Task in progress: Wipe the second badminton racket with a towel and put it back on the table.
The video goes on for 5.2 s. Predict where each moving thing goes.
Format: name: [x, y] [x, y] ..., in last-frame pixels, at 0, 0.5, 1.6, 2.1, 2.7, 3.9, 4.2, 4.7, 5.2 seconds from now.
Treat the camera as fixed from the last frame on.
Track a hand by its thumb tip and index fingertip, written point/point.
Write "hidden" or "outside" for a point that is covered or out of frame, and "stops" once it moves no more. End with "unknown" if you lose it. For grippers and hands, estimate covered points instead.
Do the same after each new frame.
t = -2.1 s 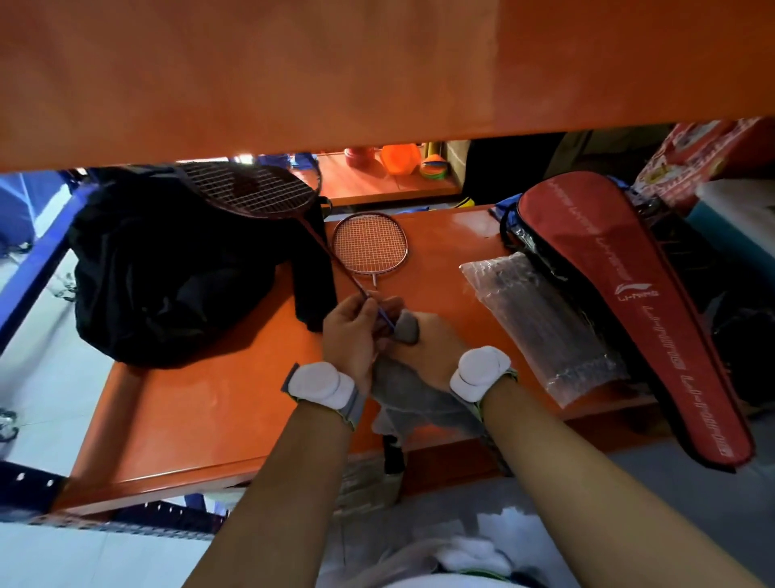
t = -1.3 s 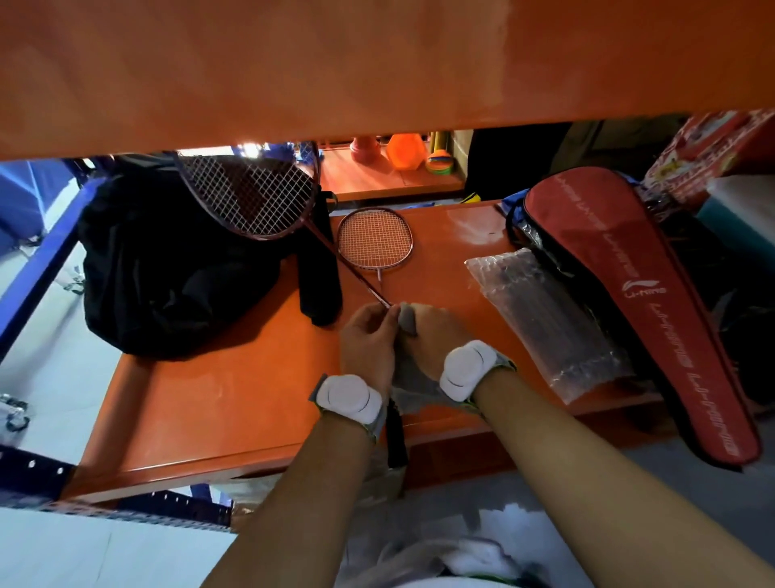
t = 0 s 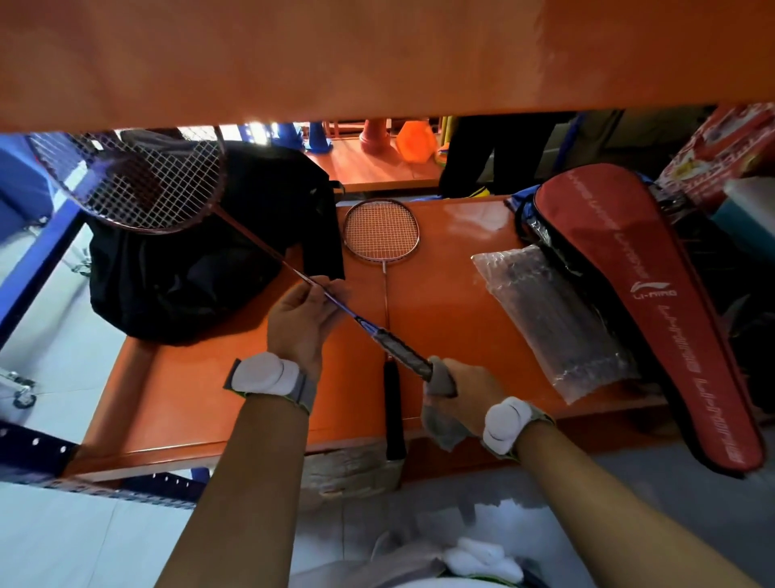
blue-shafted badminton racket with patterned grip: [272, 255] [319, 250] [421, 285] [513, 268] [443, 294] [450, 284] [449, 281] [446, 290] [446, 289]
grey towel: [442, 406] [452, 409] [425, 356] [483, 301] [499, 382] [512, 453] [514, 442] [518, 392] [512, 377]
left hand: [317, 287]/[332, 284] [371, 294]/[383, 294] [391, 307]/[407, 313] [482, 379]/[479, 410] [450, 367]/[447, 375] [484, 378]/[479, 385] [485, 378]/[471, 380] [474, 389]/[450, 374] [469, 396]/[447, 387]
right hand: [423, 388]/[425, 373] [415, 378]/[425, 372] [414, 292]/[411, 308] [527, 239]/[517, 260] [489, 324]/[490, 339] [469, 404]/[471, 416] [499, 385]/[503, 396] [538, 351]/[541, 350] [528, 339]/[528, 341]

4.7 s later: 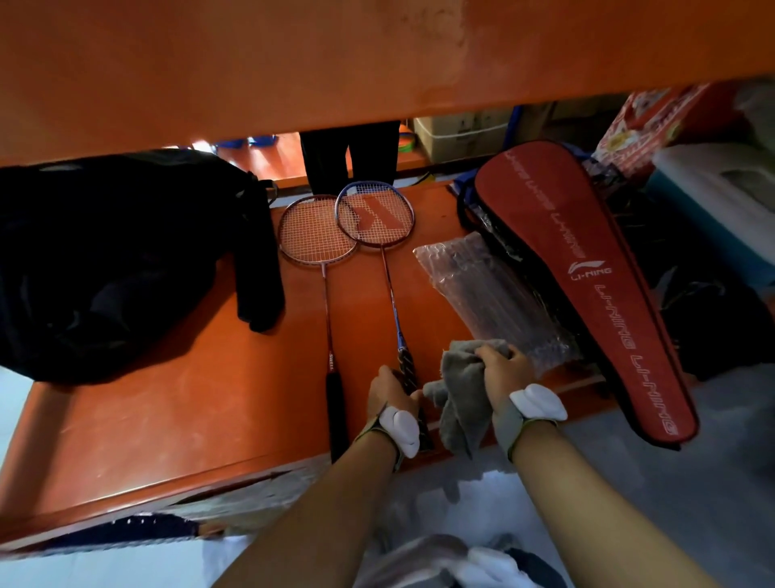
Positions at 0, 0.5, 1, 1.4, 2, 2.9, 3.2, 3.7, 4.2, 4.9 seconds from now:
grey towel: [463, 390] [451, 378] [414, 361] [379, 363] [323, 387] [284, 403] [225, 431] [174, 484] [89, 458] [88, 459]
left hand: [421, 391]/[396, 377] [415, 400]/[393, 392] [362, 333]/[403, 349] [355, 355]/[355, 346] [262, 339]/[286, 343] [229, 426]/[231, 391] [158, 430]/[171, 423] [114, 502]/[107, 489] outside [118, 488]/[108, 480]
right hand: [478, 347]/[483, 344] [465, 337]/[464, 339] [444, 335]/[424, 319] [405, 337]/[393, 332] [349, 365]/[346, 354] [316, 386]/[310, 359] [258, 388]/[264, 390] [203, 473]/[197, 441] [120, 451]/[149, 413] [183, 487]/[196, 468]

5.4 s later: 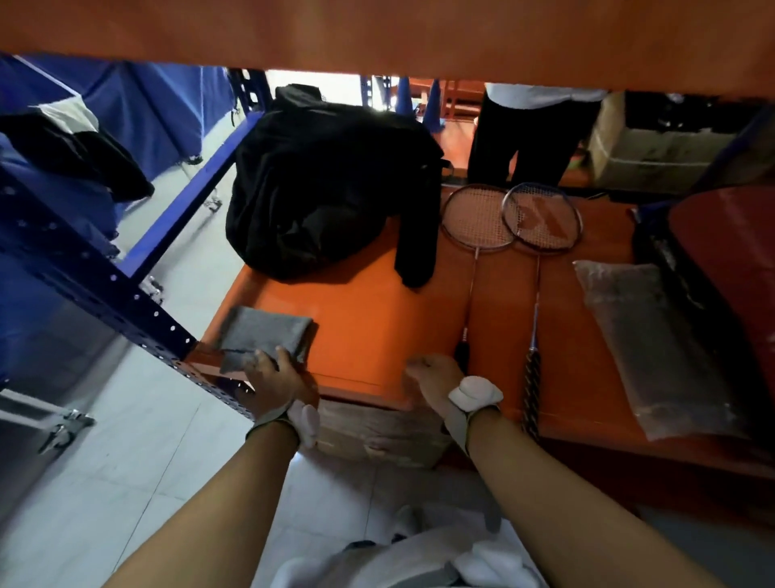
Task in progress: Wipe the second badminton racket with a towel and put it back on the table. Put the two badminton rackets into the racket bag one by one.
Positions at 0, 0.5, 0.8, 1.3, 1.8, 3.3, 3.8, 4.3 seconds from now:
blue-shafted badminton racket with patterned grip: [536, 291] [536, 291] [536, 291] [540, 290] [596, 283] [643, 313] [675, 333] [709, 324]
red Li-Ning racket bag: [733, 273] [733, 273] [733, 273] [733, 273] outside outside outside outside
left hand: [302, 376]/[284, 356] [490, 373]/[482, 366] [534, 402]/[509, 367] [550, 402]/[517, 377] [610, 396]/[589, 391] [670, 422]/[671, 430] [693, 447]/[689, 450] [734, 427]/[736, 446]
right hand: [409, 368]/[402, 372] [574, 401]/[562, 397] [639, 422]/[632, 414] [731, 445]/[732, 436] outside outside outside outside

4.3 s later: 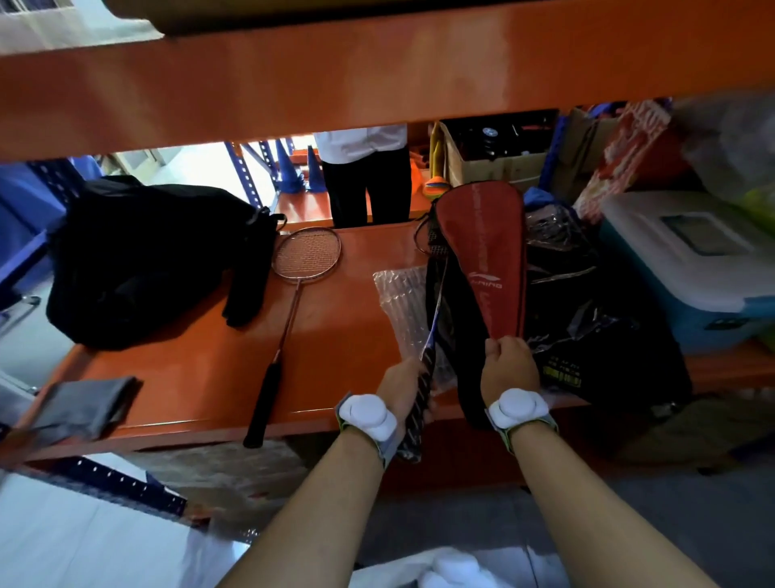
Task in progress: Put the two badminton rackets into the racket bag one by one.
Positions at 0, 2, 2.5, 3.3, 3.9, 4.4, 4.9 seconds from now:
pink badminton racket with black grip: [291, 313] [292, 313] [303, 308] [320, 300] [364, 321] [387, 307] [432, 324]
red Li-Ning racket bag: [483, 281] [465, 296] [465, 297] [468, 295] [470, 293] [468, 288] [461, 292]
left hand: [422, 368]/[430, 383] [281, 407]/[260, 393] unknown
right hand: [491, 340]/[495, 358] [466, 366]/[463, 353] [455, 363]/[449, 354] [456, 334]/[458, 309] [460, 331]/[461, 307] [453, 332]/[451, 304] [450, 339]/[448, 302]

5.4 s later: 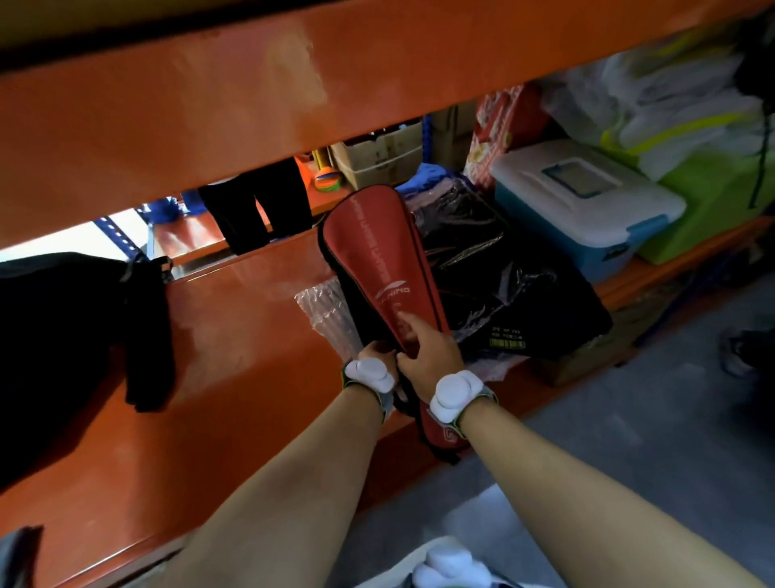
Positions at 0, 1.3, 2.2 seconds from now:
red Li-Ning racket bag: [391, 292] [390, 304] [386, 319]
left hand: [395, 351]/[396, 347] [423, 391]/[412, 388] [381, 428]/[385, 431]
right hand: [401, 353]/[400, 310] [443, 379]/[454, 371] [388, 420]/[385, 409]

